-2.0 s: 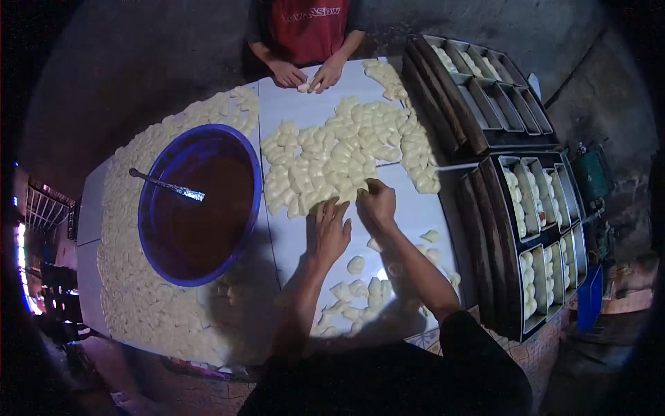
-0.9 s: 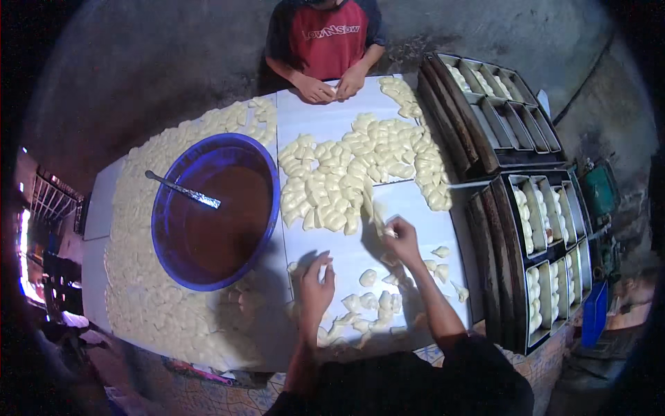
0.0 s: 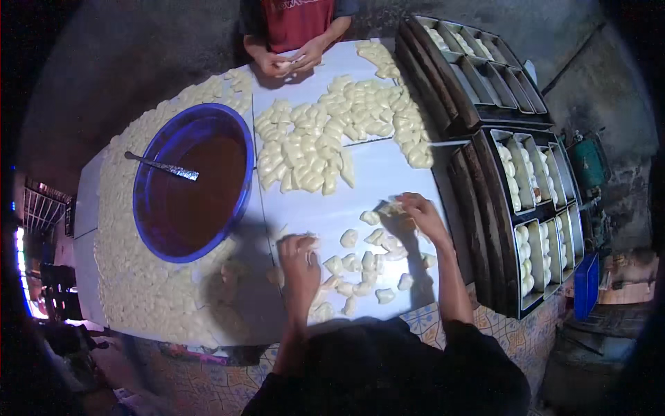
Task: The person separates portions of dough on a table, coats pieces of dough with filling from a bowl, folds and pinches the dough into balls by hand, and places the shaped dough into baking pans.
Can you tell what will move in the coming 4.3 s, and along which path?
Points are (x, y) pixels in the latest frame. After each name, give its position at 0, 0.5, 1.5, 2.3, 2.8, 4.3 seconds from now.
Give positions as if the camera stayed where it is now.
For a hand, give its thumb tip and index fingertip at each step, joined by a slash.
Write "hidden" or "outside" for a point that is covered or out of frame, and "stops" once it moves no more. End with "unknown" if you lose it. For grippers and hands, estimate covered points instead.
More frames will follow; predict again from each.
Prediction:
left hand: (310, 247)/(313, 242) (353, 223)/(336, 194) (314, 238)/(312, 225) (298, 214)/(299, 208) (317, 200)/(317, 197) (333, 156)/(333, 147)
right hand: (405, 208)/(402, 203) (347, 173)/(345, 164) (333, 162)/(338, 156) (340, 200)/(337, 191) (368, 211)/(360, 199) (422, 193)/(423, 191)

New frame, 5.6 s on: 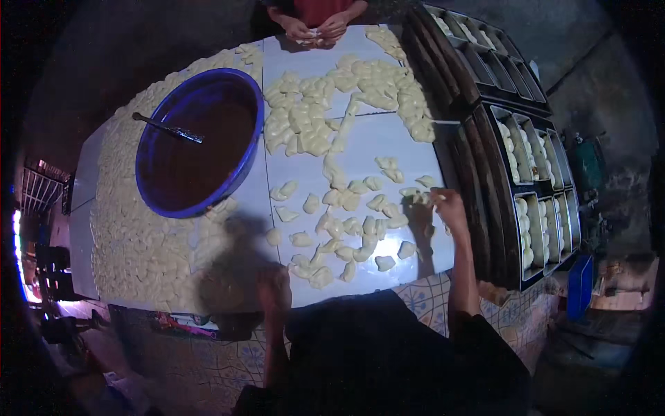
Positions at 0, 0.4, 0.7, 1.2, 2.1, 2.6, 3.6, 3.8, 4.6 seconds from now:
long dough strand: (337, 151) (345, 134) (341, 149) (353, 174) (363, 163) (437, 146) hidden hidden hidden
pale dough lump: hidden hidden hidden hidden hidden (356, 116) (356, 116) (359, 112) (441, 135)
left hand: (287, 269)/(284, 264) (308, 224)/(310, 218) (324, 188)/(329, 184) (345, 183)/(345, 181) (333, 183)/(306, 160) (312, 188)/(313, 183) (317, 158)/(313, 155) (337, 171)/(337, 158) (294, 197)/(306, 200)
right hand: (436, 193)/(436, 188) (333, 166)/(335, 162) (343, 180)/(340, 174) (363, 171)/(358, 171) (374, 183)/(378, 179) (437, 137)/(423, 131) (349, 161)/(341, 151) (357, 124)/(360, 115) (437, 123)/(424, 120)

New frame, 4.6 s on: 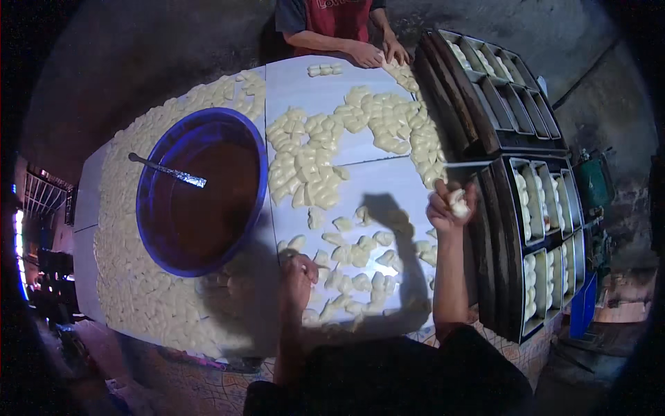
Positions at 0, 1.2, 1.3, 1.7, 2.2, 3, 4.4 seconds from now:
left hand: (303, 258)/(315, 259) (299, 314)/(314, 297) (305, 311)/(315, 296) (264, 312)/(274, 323) (273, 315)/(282, 308) (316, 308)/(313, 298) (321, 313)/(314, 290)
right hand: (454, 187)/(442, 183) (308, 332)/(305, 306) (306, 337)/(298, 307) (373, 201)/(371, 186) (381, 206)/(378, 195) (319, 311)/(310, 296) (332, 312)/(323, 298)

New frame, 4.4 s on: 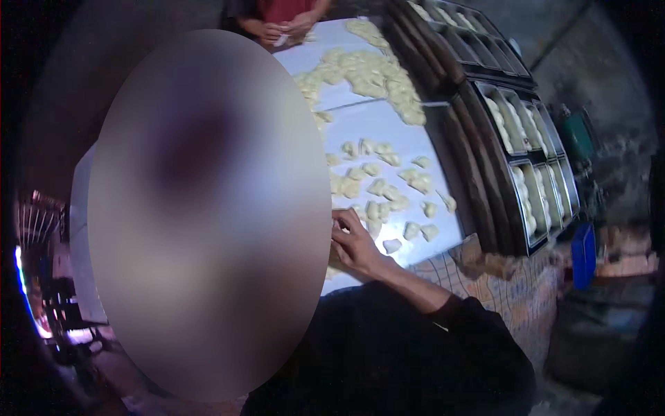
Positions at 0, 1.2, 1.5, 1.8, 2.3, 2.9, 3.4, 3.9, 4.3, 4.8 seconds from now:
small dough piece: (412, 231) (414, 229) (370, 236) (316, 231) (216, 150) (302, 205) (367, 246) (425, 240) (419, 242) (419, 242)
small dough piece: (429, 232) (429, 232) (429, 232) (429, 232) (429, 232) (429, 232) (429, 232) (429, 232) (435, 226) (335, 235)
left hand: (319, 237)/(310, 214) (358, 246)/(362, 244) (357, 243)/(353, 223) (320, 232)/(320, 225) (216, 132)/(227, 153) (289, 209)/(289, 195) (362, 240)/(365, 243) (386, 261)/(382, 234) (362, 253)/(363, 244) (333, 238)/(329, 230)
right hand: (331, 238)/(319, 219) (412, 231)/(410, 221) (371, 234)/(371, 218) (320, 234)/(313, 215) (314, 228)/(314, 177) (319, 216)/(313, 207) (368, 248)/(363, 237) (417, 252)/(418, 234) (426, 235)/(425, 225) (336, 227)/(327, 216)

